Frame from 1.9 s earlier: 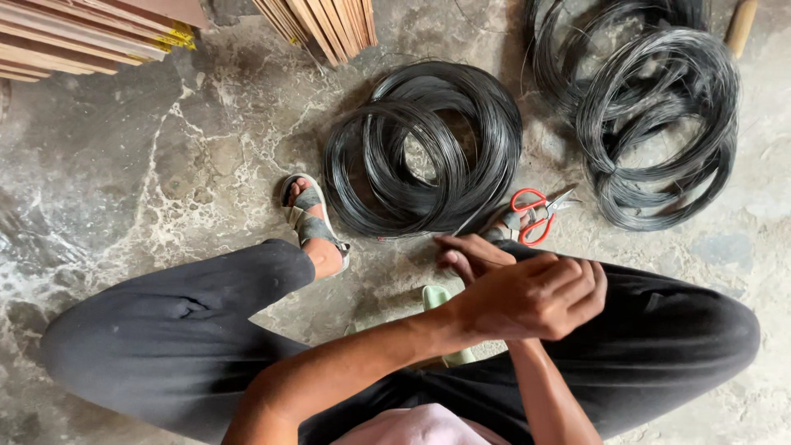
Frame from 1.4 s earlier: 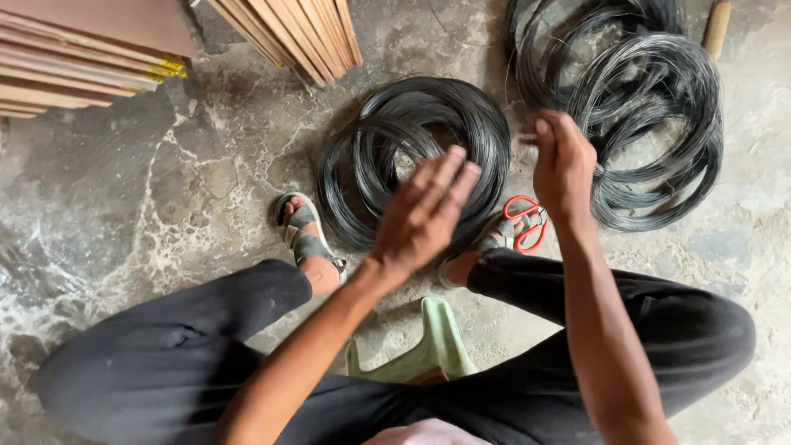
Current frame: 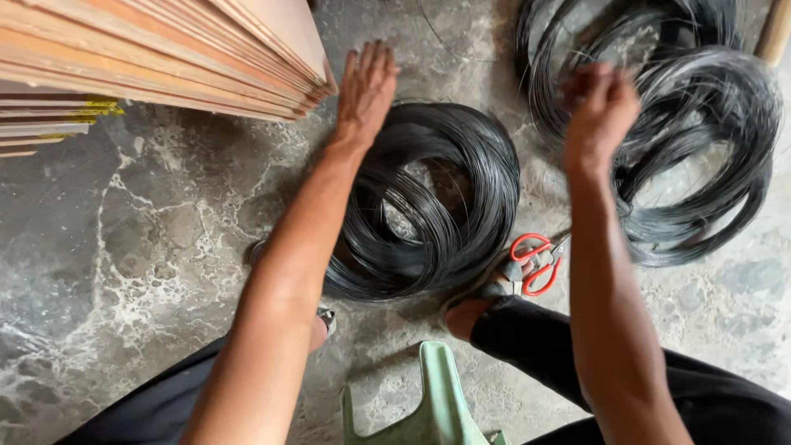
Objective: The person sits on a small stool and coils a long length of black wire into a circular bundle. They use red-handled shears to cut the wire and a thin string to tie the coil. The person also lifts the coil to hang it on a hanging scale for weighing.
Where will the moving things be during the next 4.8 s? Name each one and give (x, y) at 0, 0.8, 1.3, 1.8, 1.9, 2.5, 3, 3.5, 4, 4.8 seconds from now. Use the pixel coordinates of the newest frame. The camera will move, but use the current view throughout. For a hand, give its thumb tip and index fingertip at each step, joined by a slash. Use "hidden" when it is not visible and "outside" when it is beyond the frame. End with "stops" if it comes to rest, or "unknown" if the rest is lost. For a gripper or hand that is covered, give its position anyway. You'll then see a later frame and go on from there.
loose black wire coil: (386, 235) (386, 235) (376, 231) (362, 232) (353, 231) (278, 344) (241, 342) (273, 283) (312, 226) (333, 235)
left hand: (388, 83)/(385, 52) (373, 84)/(375, 50) (346, 224)/(343, 234) (422, 245)/(392, 223) (416, 253)/(380, 233) (282, 406)/(289, 416) outside (267, 344)/(271, 335) (318, 273)/(288, 251) (337, 273)/(324, 230)
right hand: (605, 65)/(583, 71) (574, 58)/(578, 56) (428, 217)/(452, 198) (404, 245)/(410, 244) (398, 260)/(403, 261) (445, 315)/(472, 305) (452, 235)/(492, 229) (463, 186)/(489, 172) (478, 184)/(490, 178) (328, 288)/(319, 275)

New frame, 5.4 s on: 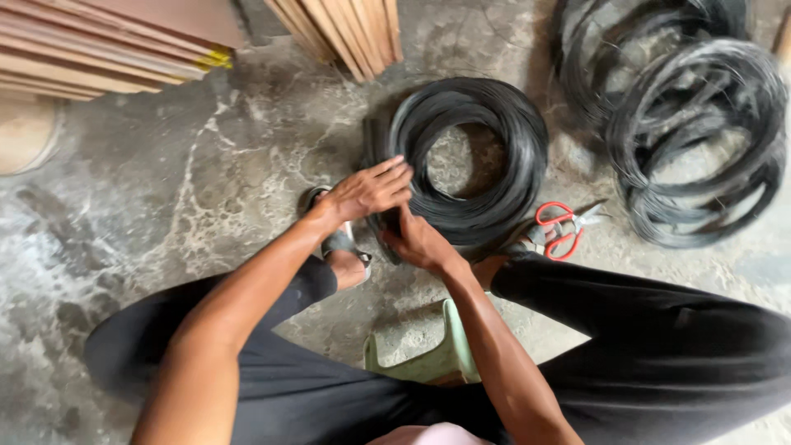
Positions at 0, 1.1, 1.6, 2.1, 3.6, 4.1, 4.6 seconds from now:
loose black wire coil: (383, 192) (360, 193) (361, 234) (376, 220) (368, 214) (365, 254) (354, 259)
left hand: (405, 193)/(409, 187) (375, 201)/(394, 197) (382, 228)/(411, 214) (398, 235)/(398, 225) (387, 224)/(392, 219) (386, 252)/(388, 247) (391, 273)/(412, 263)
right hand: (386, 231)/(395, 212) (519, 136)/(529, 134) (418, 218)/(424, 220) (407, 260)/(417, 234) (502, 160)/(516, 159) (431, 202)/(440, 219) (378, 294)/(376, 258)

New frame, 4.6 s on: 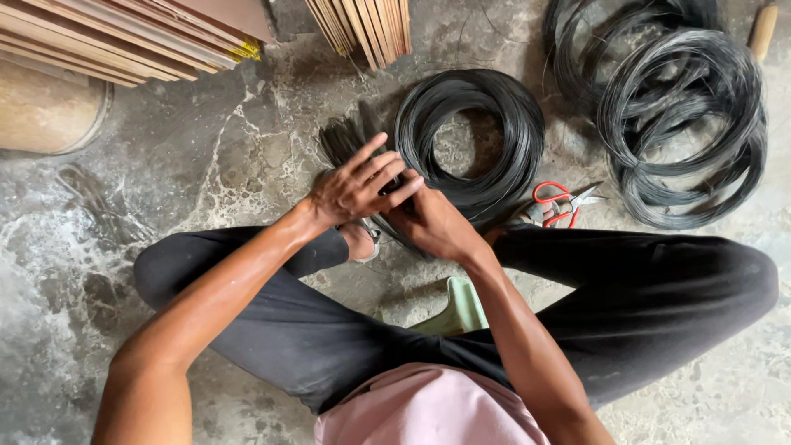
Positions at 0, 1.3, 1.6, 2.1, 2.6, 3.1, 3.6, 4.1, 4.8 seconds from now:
loose black wire coil: (368, 179) (341, 129) (351, 109) (373, 132) (371, 146) (356, 144) (375, 152) (370, 119) (371, 139)
left hand: (399, 192)/(418, 182) (326, 132)/(326, 134) (360, 149)/(367, 145) (384, 152)/(385, 154) (386, 163)/(388, 158) (376, 197)/(401, 173) (381, 168)/(385, 164) (385, 145)/(385, 149) (386, 157)/(387, 154)
right hand: (388, 210)/(387, 183) (491, 150)/(527, 150) (498, 143)/(516, 132) (508, 136)/(521, 131) (490, 125)/(495, 138) (378, 198)/(381, 189) (497, 128)/(559, 101) (498, 134)/(510, 126) (476, 126)/(479, 115)

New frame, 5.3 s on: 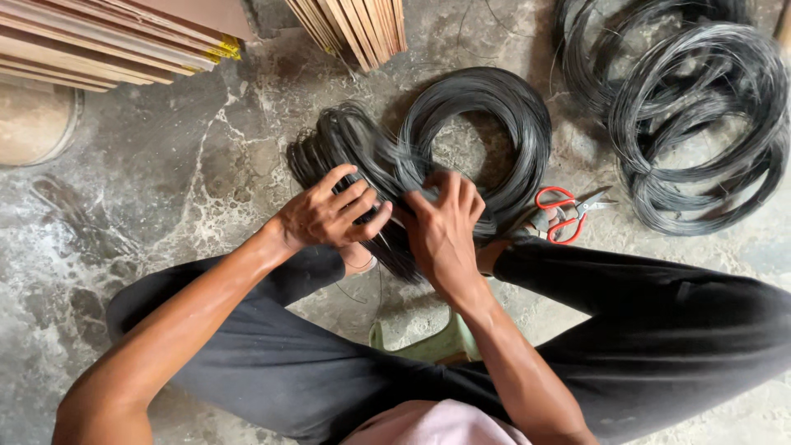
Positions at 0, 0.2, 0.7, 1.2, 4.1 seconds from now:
loose black wire coil: (361, 189) (361, 194) (391, 181) (369, 181) hidden
left hand: (379, 202)/(386, 207) (385, 209)/(391, 213) (389, 196)/(409, 196) (375, 206)/(382, 211) unknown
right hand: (394, 212)/(407, 205) (400, 200)/(405, 200) (377, 243)/(374, 227) (516, 163)/(525, 163) (461, 288)/(475, 291)

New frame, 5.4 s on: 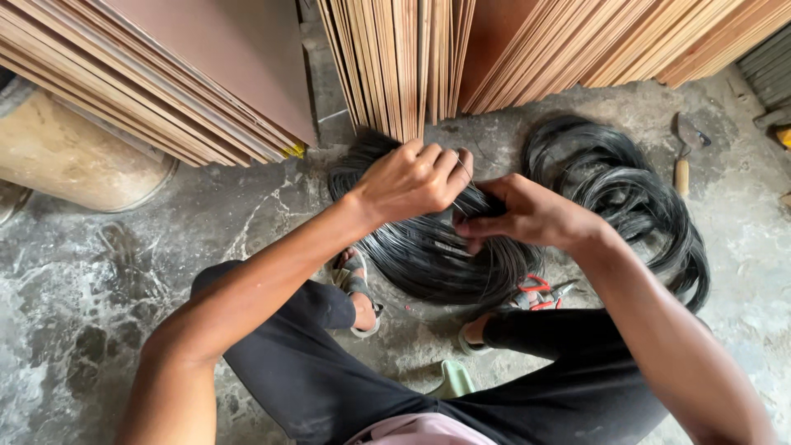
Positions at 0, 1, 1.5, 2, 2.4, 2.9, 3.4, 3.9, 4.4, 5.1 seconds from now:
loose black wire coil: (433, 216) (394, 108) outside outside outside outside outside outside outside outside
left hand: (455, 167)/(467, 157) outside outside outside outside outside outside outside outside outside
right hand: (453, 237)/(460, 236) outside unknown

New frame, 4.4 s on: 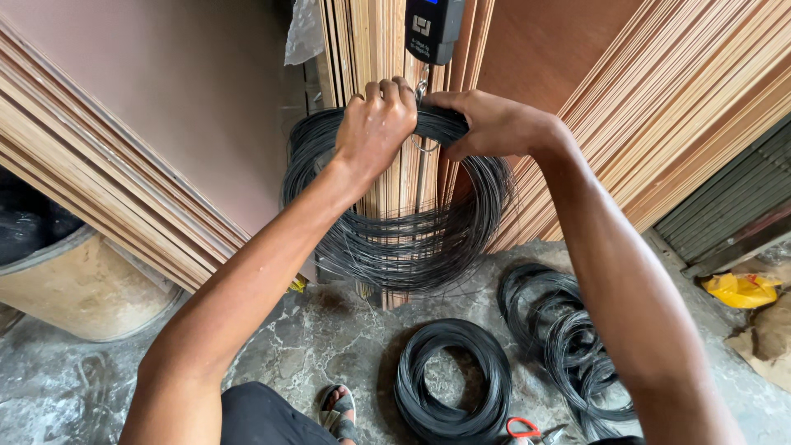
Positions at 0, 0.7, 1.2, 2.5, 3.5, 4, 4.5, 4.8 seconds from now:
loose black wire coil: (397, 198) (412, 215) (407, 217) (416, 204) (409, 198) (411, 203) (415, 198) (428, 211)
left hand: (387, 103)/(397, 78) (401, 108)/(406, 83) (398, 126)/(403, 113) (400, 142)/(411, 114) (396, 155)/(408, 96) (405, 150)/(407, 116) (395, 126)/(399, 98) (384, 121)/(399, 123)
right hand: (451, 159)/(418, 110) (459, 161)/(436, 136) (448, 172)/(430, 126) (435, 169)/(440, 113) (435, 169)/(458, 81) (438, 153)/(439, 120) (441, 137)/(450, 120) (463, 161)/(471, 135)

